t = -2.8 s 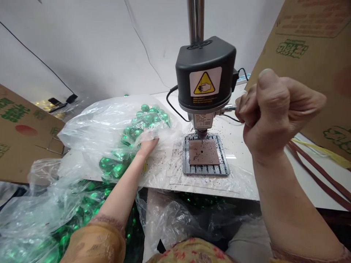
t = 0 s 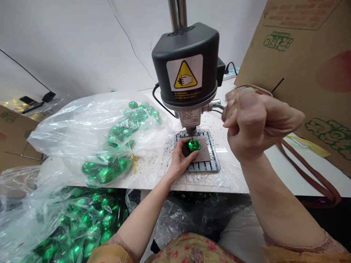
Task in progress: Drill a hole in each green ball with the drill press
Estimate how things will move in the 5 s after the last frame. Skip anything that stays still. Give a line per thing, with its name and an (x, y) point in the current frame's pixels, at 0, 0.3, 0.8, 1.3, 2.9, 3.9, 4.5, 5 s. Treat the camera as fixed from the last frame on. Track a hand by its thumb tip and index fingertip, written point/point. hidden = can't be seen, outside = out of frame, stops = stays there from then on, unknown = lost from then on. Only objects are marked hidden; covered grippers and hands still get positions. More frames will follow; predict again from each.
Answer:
left hand: (198, 151)/(191, 140) (198, 151)/(191, 140) (198, 151)/(191, 140) (198, 150)/(191, 140) (152, 123)/(151, 122) (193, 147)/(186, 135) (199, 150)/(193, 138) (199, 149)/(191, 140)
right hand: (242, 92)/(229, 128) (236, 101)/(228, 133) (235, 114)/(233, 142) (234, 101)/(231, 134) (243, 63)/(229, 106) (249, 59)/(233, 112) (243, 43)/(230, 100) (241, 77)/(230, 120)

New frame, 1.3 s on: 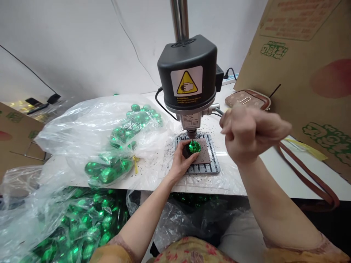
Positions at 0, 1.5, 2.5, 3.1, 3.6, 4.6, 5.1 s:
left hand: (198, 152)/(192, 142) (153, 126)/(152, 125) (193, 149)/(186, 138) (199, 152)/(193, 141) (199, 151)/(192, 142) stops
right hand: (230, 106)/(228, 136) (236, 74)/(225, 111) (240, 72)/(229, 116) (236, 58)/(226, 106) (235, 86)/(226, 123) (232, 119)/(228, 144) (234, 59)/(225, 105)

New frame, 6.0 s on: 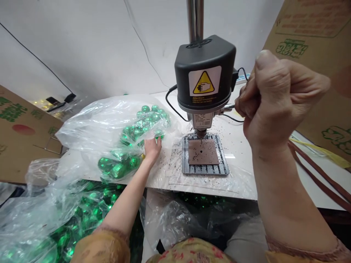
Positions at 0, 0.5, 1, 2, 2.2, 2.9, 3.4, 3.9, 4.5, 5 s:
shiny green ball: (158, 137) (174, 150) (199, 146) (207, 147) (207, 146) (206, 146) (206, 147) (206, 147) (217, 211) hidden
drill press lever with red knob: (233, 107) (234, 107) (239, 106) (239, 105) (239, 107) (236, 111) (236, 112) (237, 113) (234, 107) (231, 109)
left hand: (161, 137)/(160, 132) (178, 155)/(170, 141) (198, 149)/(191, 138) (206, 154)/(200, 141) (206, 154)/(200, 141) (207, 154)/(200, 141) (207, 154)/(200, 141) (207, 154)/(201, 141) (214, 223)/(227, 223) unknown
right hand: (260, 57)/(242, 101) (263, 59)/(243, 103) (258, 59)/(245, 106) (253, 47)/(242, 94) (258, 69)/(244, 113) (255, 106)/(244, 138) (250, 116)/(243, 143) (243, 120)/(241, 147) (263, 64)/(245, 108) (261, 68)/(244, 109)

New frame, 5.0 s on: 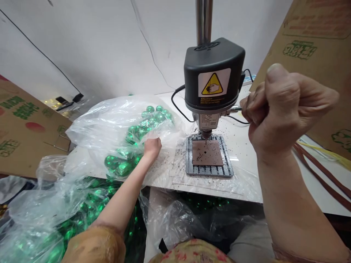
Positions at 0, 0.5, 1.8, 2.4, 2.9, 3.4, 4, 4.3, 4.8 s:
shiny green ball: hidden (161, 134) (205, 146) (207, 148) (206, 149) (203, 148) (186, 161) (182, 168) (191, 172)
drill press lever with red knob: (239, 110) (240, 108) (248, 108) (245, 107) (244, 110) (242, 104) (237, 106) stops
right hand: (271, 70)/(253, 109) (267, 74)/(251, 112) (271, 73)/(255, 116) (265, 66)/(253, 109) (264, 88)/(251, 127) (261, 37)/(248, 83) (264, 42)/(248, 82) (263, 45)/(251, 83) (271, 44)/(251, 87)

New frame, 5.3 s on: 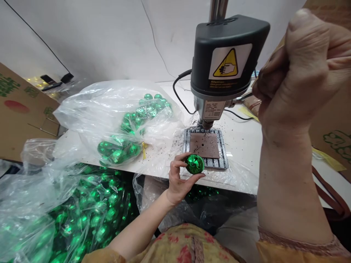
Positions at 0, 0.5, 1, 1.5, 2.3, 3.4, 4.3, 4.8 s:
shiny green ball: (195, 164) (195, 165) (193, 165) (193, 165) (192, 166) (184, 166) (182, 171) (181, 176)
drill press lever with red knob: (248, 96) (248, 95) (248, 95) (248, 96) (247, 95) (247, 96) (254, 82) (266, 69)
left hand: (204, 175)/(186, 166) (204, 174)/(189, 166) (201, 173)/(189, 164) (201, 173)/(188, 165) (200, 176)/(187, 170) (190, 171)/(181, 161) (188, 178)/(177, 165) (173, 174)/(179, 163)
right hand: (299, 18)/(269, 73) (302, 17)/(273, 74) (303, 16)/(271, 75) (301, 19)/(269, 75) (297, 21)/(268, 73) (298, 21)/(266, 74) (277, 4)/(270, 30) outside/(280, 30)

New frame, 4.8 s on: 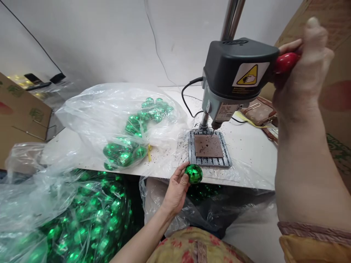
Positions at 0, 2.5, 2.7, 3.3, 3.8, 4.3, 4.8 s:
shiny green ball: (193, 174) (182, 140) (198, 146) (204, 137) (207, 141) stops
drill press lever with red knob: (266, 80) (261, 84) stops
left hand: (187, 172)/(188, 163) (188, 146)/(184, 134) (199, 144)/(194, 137) (204, 134)/(198, 132) (207, 141)/(204, 134) (208, 142)/(205, 134) (210, 143)/(206, 136)
right hand: (318, 21)/(279, 53) (308, 179)/(303, 181) (318, 114)/(319, 109) (269, 48)/(273, 38) (277, 41)/(278, 37) (277, 45)/(274, 49) (300, 24)/(268, 51)

